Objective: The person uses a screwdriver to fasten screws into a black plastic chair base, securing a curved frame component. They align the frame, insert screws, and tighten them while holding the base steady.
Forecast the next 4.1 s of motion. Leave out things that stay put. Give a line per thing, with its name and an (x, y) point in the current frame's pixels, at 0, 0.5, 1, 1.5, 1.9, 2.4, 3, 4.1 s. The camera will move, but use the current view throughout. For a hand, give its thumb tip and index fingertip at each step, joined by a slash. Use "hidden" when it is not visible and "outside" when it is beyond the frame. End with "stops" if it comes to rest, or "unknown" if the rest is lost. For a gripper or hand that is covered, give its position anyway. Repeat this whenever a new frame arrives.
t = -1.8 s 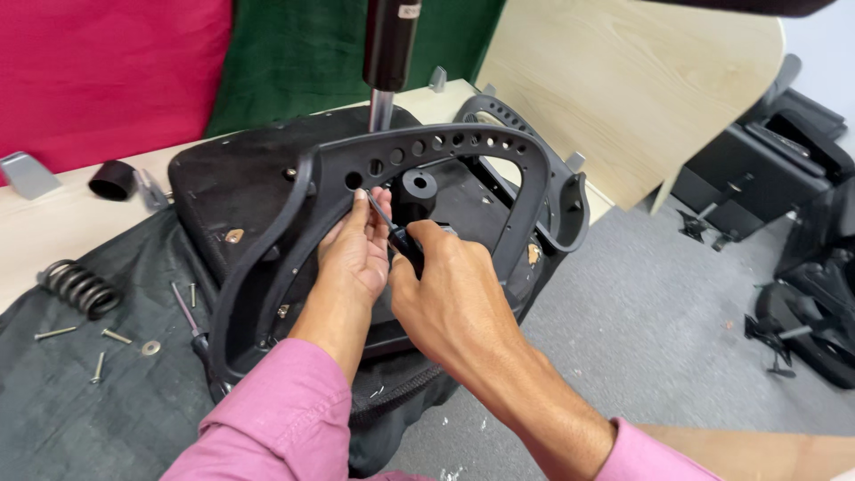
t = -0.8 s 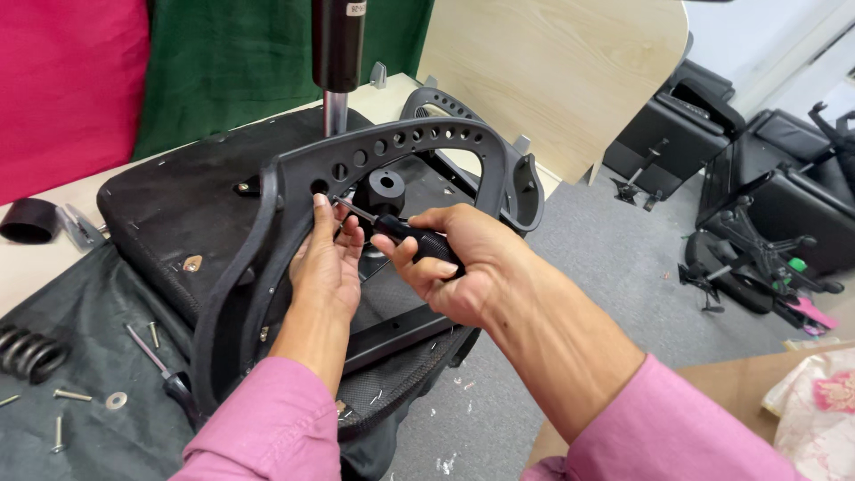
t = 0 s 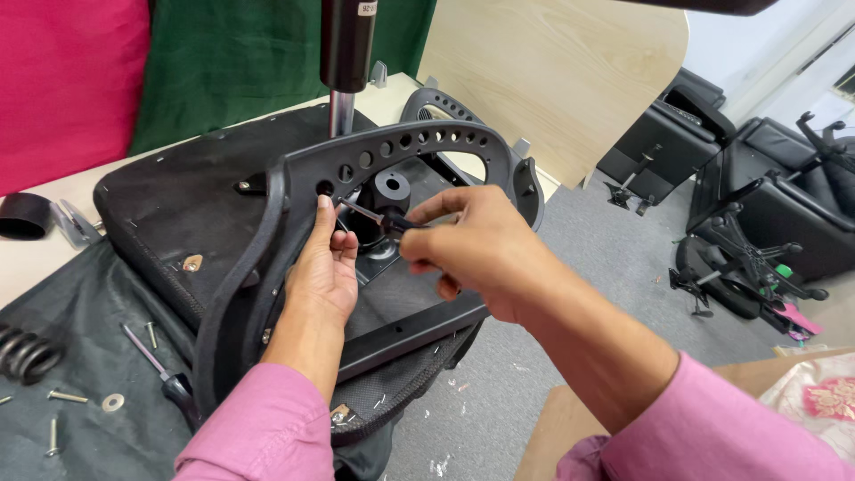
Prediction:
black-handled screwdriver: (394, 224) (407, 221) (416, 225) (406, 216) (377, 205) (395, 221) (391, 209) (388, 214)
right hand: (411, 240)/(410, 232) (399, 199)/(401, 219) (409, 190)/(401, 204) (398, 183)/(395, 201) (396, 228)/(410, 218) (394, 241)/(410, 223) (408, 211)/(403, 210) (396, 211)/(393, 230)

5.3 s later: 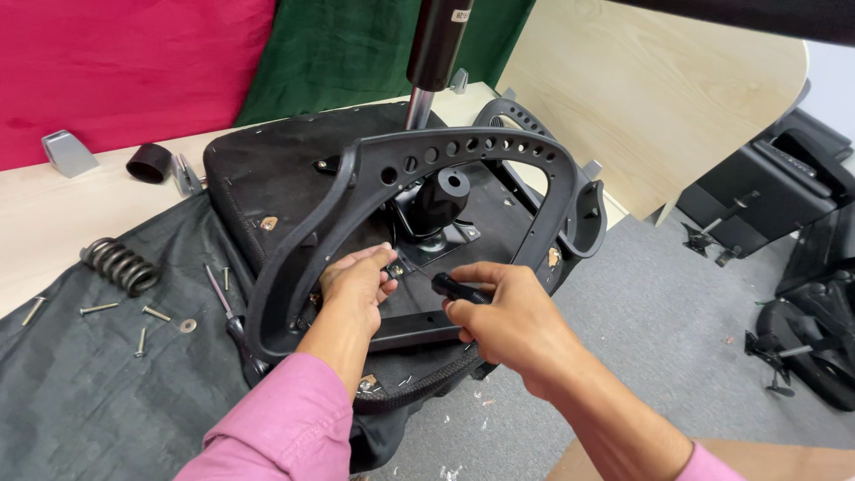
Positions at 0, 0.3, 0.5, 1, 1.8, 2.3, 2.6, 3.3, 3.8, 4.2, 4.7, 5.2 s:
black-handled screwdriver: (449, 286) (446, 318) (458, 326) (461, 334) (468, 308) (466, 310) (468, 311) (480, 313) (476, 307) (479, 302) (474, 288) (434, 288)
small screw: hidden hidden hidden hidden hidden hidden hidden hidden (389, 270) (388, 266) (386, 259) (342, 246)
left hand: (393, 247)/(391, 247) (387, 275)/(384, 279) (388, 288)/(384, 293) (370, 306)/(362, 309) (352, 268)/(313, 240) (337, 268)/(334, 249) (340, 274)/(334, 247) (330, 272)/(324, 260) (381, 264)/(377, 274) (386, 273)/(379, 272) (382, 258)/(384, 257) (350, 249)/(357, 249)
right hand: (443, 306)/(446, 282) (453, 338)/(455, 311) (463, 348)/(460, 315) (485, 365)/(462, 327) (486, 331)/(468, 303) (483, 333)/(466, 303) (488, 337)/(470, 308) (498, 337)/(478, 305) (490, 329)/(474, 299) (496, 323)/(476, 295) (503, 305)/(478, 284) (463, 303)/(445, 288)

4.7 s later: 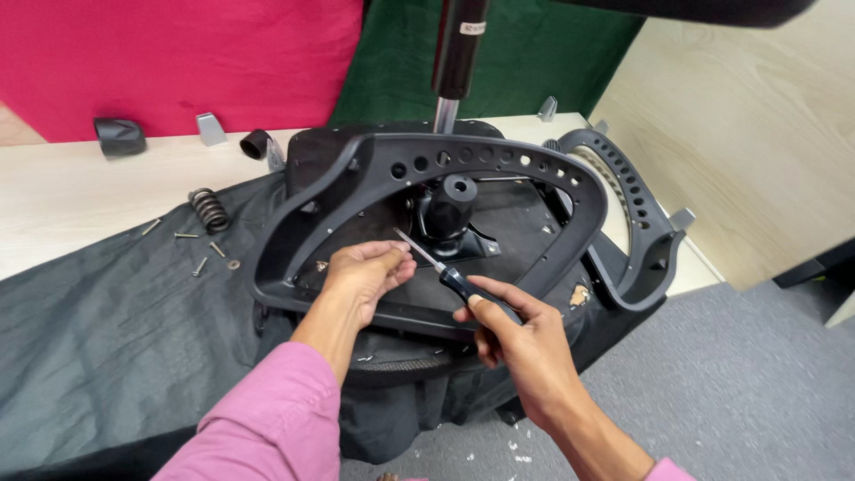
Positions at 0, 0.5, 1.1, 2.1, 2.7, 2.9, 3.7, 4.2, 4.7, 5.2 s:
black-handled screwdriver: (457, 282) (417, 272) (415, 280) (423, 277) (497, 257) (538, 240) (539, 206) (528, 191) (527, 197) (532, 205)
black curved perforated armrest frame: (442, 154) (442, 154) (442, 154) (442, 154) (442, 154) (442, 154) (500, 157) (497, 151) (503, 159) (516, 168)
small screw: (406, 251) (369, 230) (371, 240) (380, 235) (447, 203) (487, 182) (495, 160) (489, 153) hidden hidden
left hand: (401, 249)/(405, 250) (375, 234)/(382, 236) (365, 231)/(377, 234) (374, 228)/(381, 233) (430, 224)/(433, 228) (480, 211)/(480, 219) (488, 167)/(498, 152) (492, 169)/(499, 148) (480, 190)/(483, 153) (484, 197)/(479, 175)
right hand: (478, 303)/(467, 283) (435, 289)/(432, 277) (429, 293)/(428, 283) (435, 287)/(433, 282) (510, 275)/(511, 266) (549, 259)/(548, 244) (546, 222)/(548, 210) (534, 201)/(551, 200) (538, 203)/(552, 215) (534, 210)/(556, 211)

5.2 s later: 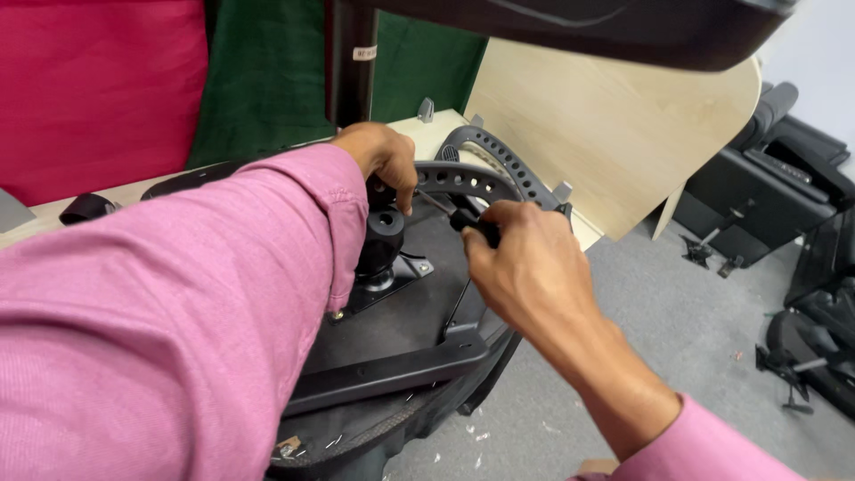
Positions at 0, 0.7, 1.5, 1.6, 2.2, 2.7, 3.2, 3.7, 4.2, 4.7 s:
black-handled screwdriver: (465, 220) (448, 228) (462, 212) (457, 222) (459, 218) (465, 216) (465, 218) (468, 218) (459, 213) (458, 213)
left hand: (402, 213)/(387, 188) (400, 213)/(393, 190) (398, 207)/(393, 189) (399, 208)/(392, 190) (400, 209)/(395, 187) (406, 206)/(395, 186) (402, 206)/(398, 186) (391, 207)/(392, 185) (402, 203)/(408, 182) (401, 202)/(409, 181)
right hand: (471, 227)/(487, 220) (448, 255)/(484, 233) (455, 204)/(486, 206) (439, 247)/(480, 215) (464, 240)/(487, 215) (466, 241)/(485, 230) (456, 205)/(466, 216) (468, 202)/(468, 218) (471, 199)/(468, 196) (474, 237)/(485, 234)

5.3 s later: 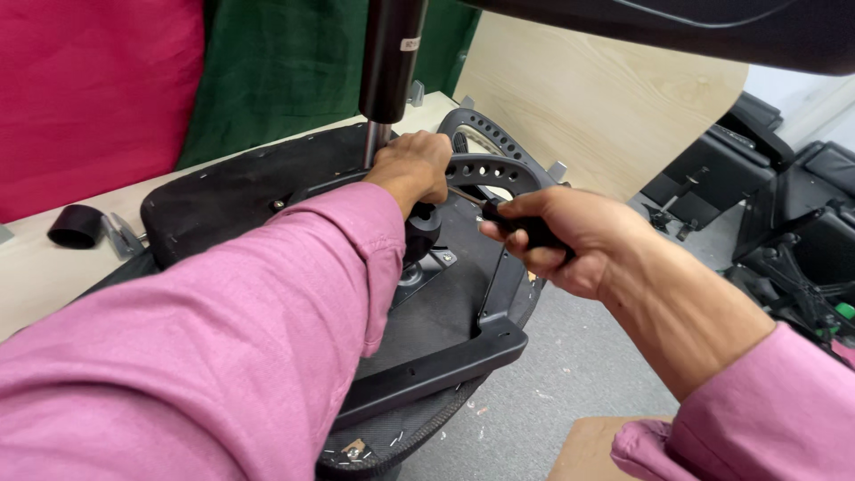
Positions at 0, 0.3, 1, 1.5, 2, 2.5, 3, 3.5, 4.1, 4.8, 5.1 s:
black-handled screwdriver: (501, 214) (489, 200) (489, 200) (486, 214) (484, 205) (495, 203) (493, 213) (491, 201) (470, 212) (484, 225) (394, 298)
black curved perforated armrest frame: (453, 167) (450, 163) (449, 164) (452, 168) (447, 163) (443, 161) (437, 166) (347, 180) (341, 188) (396, 189) (371, 192)
left hand: (429, 192)/(432, 165) (425, 189)/(429, 165) (425, 192)/(428, 166) (425, 197)/(428, 172) (424, 194)/(428, 169) (426, 184)/(428, 159) (422, 182)/(423, 166) (428, 186)/(417, 156) (429, 175)/(413, 155) (410, 218)/(394, 182) (175, 275)/(163, 274)
right hand: (500, 200)/(500, 213) (494, 203)/(488, 207) (495, 216)/(506, 206) (488, 205)/(491, 215) (485, 204)/(477, 212) (495, 189)/(493, 197) (466, 192)/(456, 195) (487, 183)/(484, 194) (456, 184)/(452, 192) (468, 200)/(454, 213) (397, 311)/(387, 314)

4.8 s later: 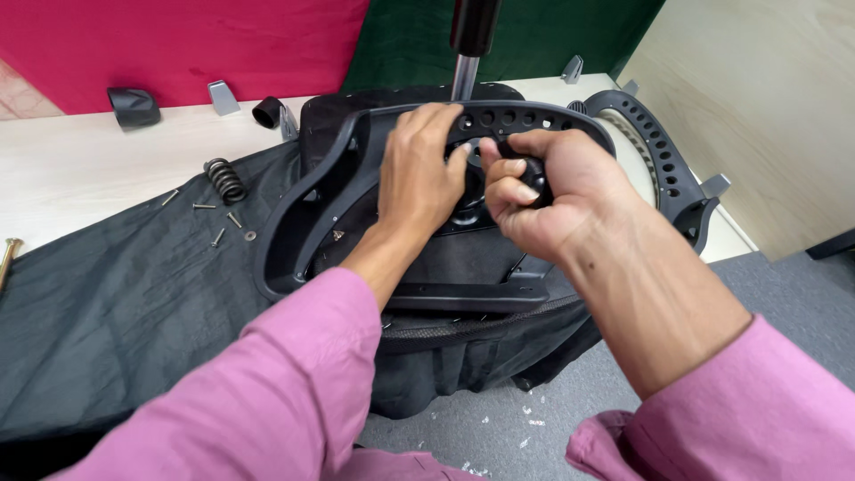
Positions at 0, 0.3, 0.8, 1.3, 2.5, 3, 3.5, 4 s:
black-handled screwdriver: (521, 166) (393, 184) (406, 257) (408, 272) (501, 273) (544, 262) (550, 242) (551, 248)
black curved perforated armrest frame: (458, 118) (427, 108) (427, 108) (446, 106) (455, 116) stops
small screw: hidden hidden hidden hidden (429, 138) (473, 199) (487, 187) (488, 202)
left hand: (463, 149)/(456, 109) (260, 119)/(254, 116) (344, 188)/(350, 177) (388, 207)/(379, 195) (422, 139)/(426, 128) (463, 198)/(466, 197) (475, 192)/(483, 186) (481, 198)/(491, 197)
right hand: (510, 135)/(493, 146) (389, 193)/(385, 196) (398, 267)/(394, 281) (396, 283)/(393, 290) (495, 280)/(495, 291) (551, 276)/(552, 263) (551, 253)/(555, 242) (557, 257)/(554, 250)

